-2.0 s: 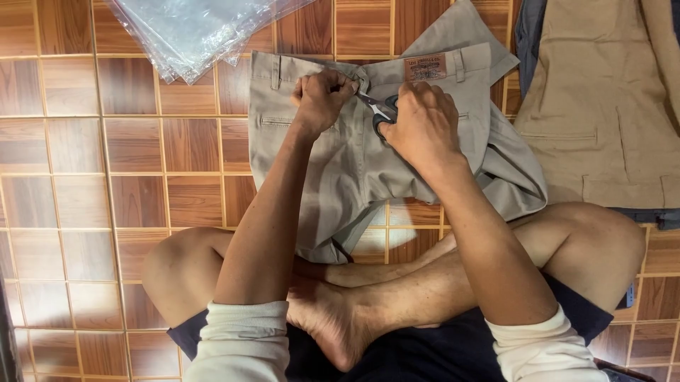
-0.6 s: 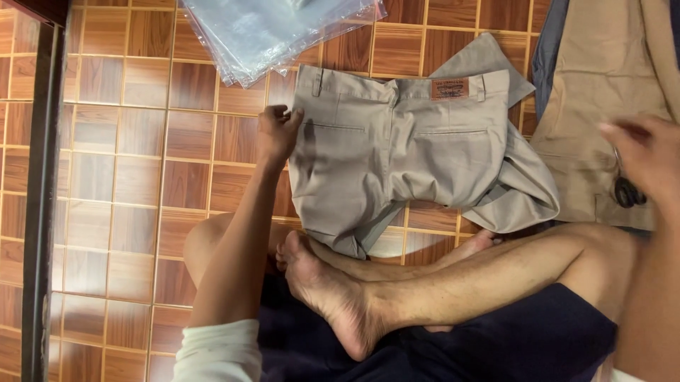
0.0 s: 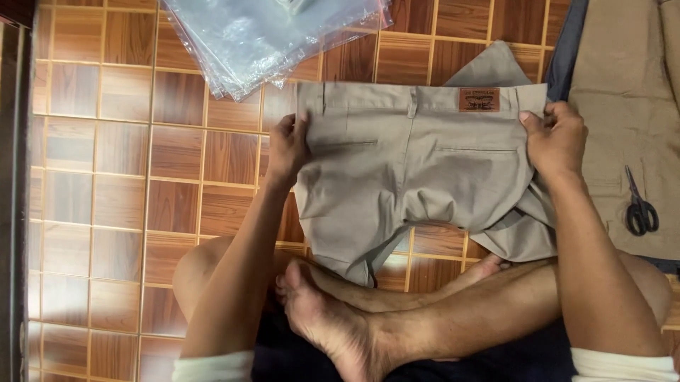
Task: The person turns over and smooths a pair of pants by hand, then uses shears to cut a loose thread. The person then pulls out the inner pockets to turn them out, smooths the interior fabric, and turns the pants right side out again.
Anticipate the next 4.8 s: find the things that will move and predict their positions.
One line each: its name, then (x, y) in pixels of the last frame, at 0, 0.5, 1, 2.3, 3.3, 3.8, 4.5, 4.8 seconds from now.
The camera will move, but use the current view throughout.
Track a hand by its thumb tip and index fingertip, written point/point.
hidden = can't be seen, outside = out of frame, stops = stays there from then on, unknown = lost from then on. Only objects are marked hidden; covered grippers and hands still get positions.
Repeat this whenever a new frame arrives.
light grey-beige pants: (416, 164) (417, 157) (420, 155) (418, 154) (422, 152) (424, 151) (427, 155) (428, 155)
left hand: (308, 114)/(305, 120) (363, 190)/(337, 120) (360, 188)/(357, 142) (313, 166)/(321, 158) (311, 106)/(317, 112) (320, 95)/(319, 111) (332, 104)/(324, 112) (336, 106)/(321, 112)
right hand: (527, 115)/(546, 107) (389, 175)/(388, 122) (403, 176)/(393, 121) (374, 152)/(370, 162) (412, 118)/(430, 83) (414, 122)/(428, 86) (417, 110)/(425, 113) (420, 106)/(428, 120)

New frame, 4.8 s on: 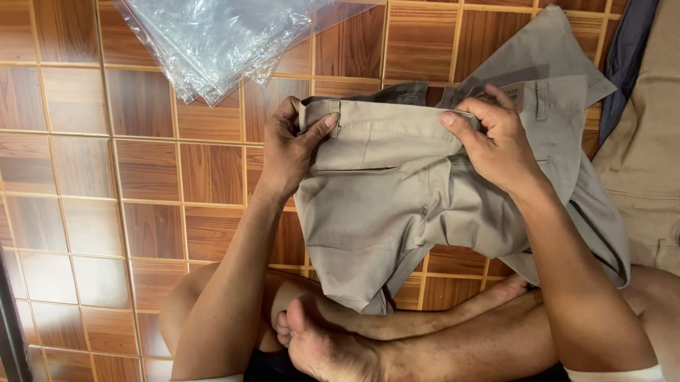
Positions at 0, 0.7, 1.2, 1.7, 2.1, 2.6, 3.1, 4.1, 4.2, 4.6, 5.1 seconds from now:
left hand: (334, 116)/(315, 123) (328, 108)/(325, 134) (332, 111)/(328, 136) (349, 136)/(342, 135) (358, 150)/(350, 138) (347, 135)/(338, 133) (347, 135)/(344, 122) (355, 160)/(346, 148) (346, 151)/(328, 140) (338, 126)/(318, 124) (338, 146)/(332, 99)
right hand: (443, 116)/(452, 132) (447, 133)/(446, 127) (437, 138)/(436, 130) (415, 148)/(415, 130) (415, 146)/(429, 137) (425, 135)/(431, 132) (426, 143)/(436, 135) (392, 164)/(401, 154) (401, 153)/(417, 116) (431, 151)/(442, 137) (428, 167)/(404, 171)

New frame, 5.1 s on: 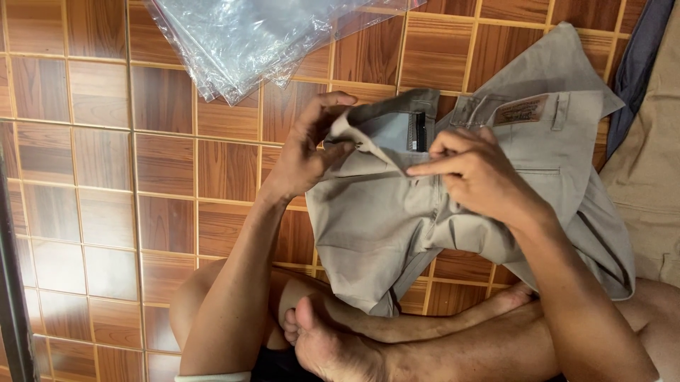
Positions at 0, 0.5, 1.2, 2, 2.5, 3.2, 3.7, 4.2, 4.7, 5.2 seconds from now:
light grey-beige pants: (459, 189) (461, 190) (463, 181) (465, 183) (466, 184) (464, 185) (473, 222) (529, 235) (453, 214) (453, 231)
left hand: (356, 148)/(354, 103) (353, 128)/(346, 122) (344, 117)/(346, 131) (367, 166)/(358, 144) (366, 160)/(354, 137) (357, 138)/(351, 124) (533, 365)/(534, 293) (381, 267)/(399, 257) (362, 284)/(344, 242) (372, 299)/(370, 277)
right hand: (443, 172)/(419, 175) (428, 165)/(421, 159) (391, 177)/(390, 153) (392, 184)/(384, 186) (403, 159)/(403, 143) (422, 148)/(423, 147) (535, 232)/(523, 199) (598, 236)/(618, 222) (516, 237)/(529, 224) (520, 239)/(515, 225)

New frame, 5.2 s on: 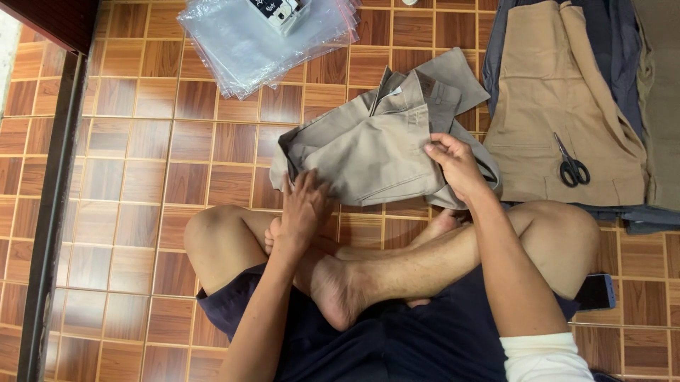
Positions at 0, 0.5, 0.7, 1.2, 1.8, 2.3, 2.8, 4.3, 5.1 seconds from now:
light grey-beige pants: (382, 143) (386, 147) (386, 149) (391, 135) (395, 119) (398, 123) (398, 114) (397, 108) (396, 108)
left hand: (334, 201)/(332, 187) (394, 190)/(395, 149) (383, 141)/(369, 134) (359, 135)/(358, 138) (370, 123)/(367, 127) (372, 119)/(372, 123) (377, 117)/(381, 113) (383, 119)/(383, 112) (375, 115)/(379, 117)
right hand: (427, 147)/(423, 139) (410, 176)/(397, 172) (421, 166)/(418, 152) (433, 119)/(436, 124) (423, 106)/(424, 100) (411, 115)/(416, 114) (388, 114)/(396, 89) (392, 114)/(388, 107) (389, 116)/(388, 104)

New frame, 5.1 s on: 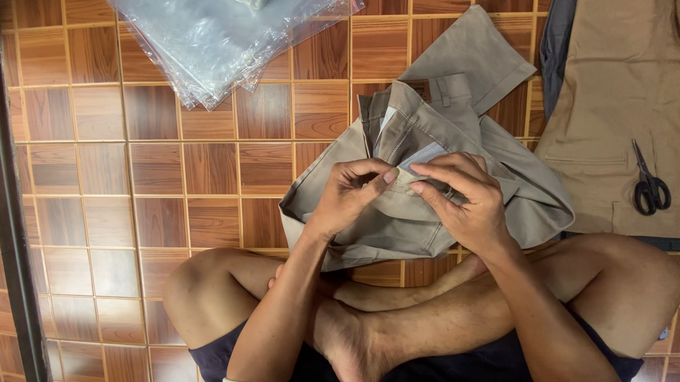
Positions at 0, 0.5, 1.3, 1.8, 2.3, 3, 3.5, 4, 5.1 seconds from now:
left hand: (394, 175)/(400, 179) (403, 182)/(403, 166) (407, 186)/(404, 165) (407, 182)/(406, 167) (408, 180)/(408, 167) (410, 182)/(409, 174) (412, 186)/(410, 181) (408, 179)/(407, 179) (408, 185)/(406, 186)
right hand: (415, 183)/(415, 168) (415, 181)/(415, 173) (414, 181)/(412, 175) (415, 180)/(411, 177) (415, 178)/(414, 172) (418, 179)/(414, 178) (422, 175)/(415, 179) (429, 174)/(427, 160) (421, 172)/(420, 172)

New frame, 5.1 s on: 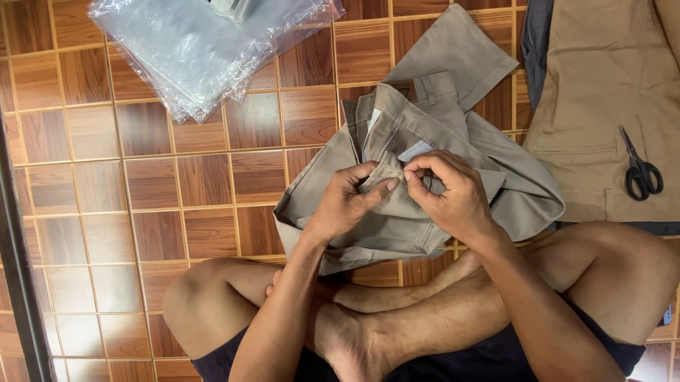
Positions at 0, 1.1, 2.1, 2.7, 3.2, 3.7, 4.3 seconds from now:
light grey-beige pants: (416, 172) (415, 177) (399, 205) (405, 195) (404, 195) (406, 190) (407, 188)
black-handled scissors: (640, 170) (640, 170) (633, 169) (432, 221) stops
left hand: (396, 184)/(394, 184) (388, 171)/(384, 187) (357, 179)/(368, 187) (364, 172)/(371, 180) (364, 171)/(375, 175) stops
right hand: (407, 170)/(405, 170) (438, 155)/(439, 152) (630, 185)/(649, 182) (447, 224)/(460, 204) (435, 230)/(453, 212) (432, 225)/(451, 209) (434, 224)/(454, 209)

